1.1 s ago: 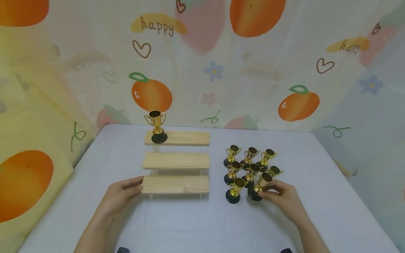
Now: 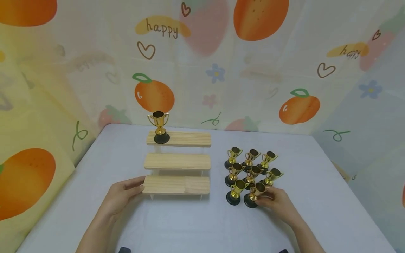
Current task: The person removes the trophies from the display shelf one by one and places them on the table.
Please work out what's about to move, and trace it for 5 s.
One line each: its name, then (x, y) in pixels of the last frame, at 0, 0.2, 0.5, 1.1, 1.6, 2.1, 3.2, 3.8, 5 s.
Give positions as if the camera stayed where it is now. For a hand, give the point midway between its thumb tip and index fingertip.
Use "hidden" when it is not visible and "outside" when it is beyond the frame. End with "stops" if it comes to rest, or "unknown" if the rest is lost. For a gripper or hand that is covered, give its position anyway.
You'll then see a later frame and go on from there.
small gold trophy with black base: (160, 128) (160, 128) (160, 128) (160, 128) (160, 128) (160, 128) (160, 128) (173, 126) (284, 164)
right hand: (250, 198) (250, 198) (257, 192) (243, 165) (194, 150) (168, 131) (157, 132) (170, 131) (276, 168)

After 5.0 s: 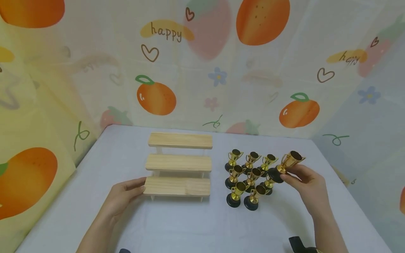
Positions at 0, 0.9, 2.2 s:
small gold trophy with black base: (284, 167) (282, 192) (275, 200)
right hand: (277, 171) (276, 195) (270, 200)

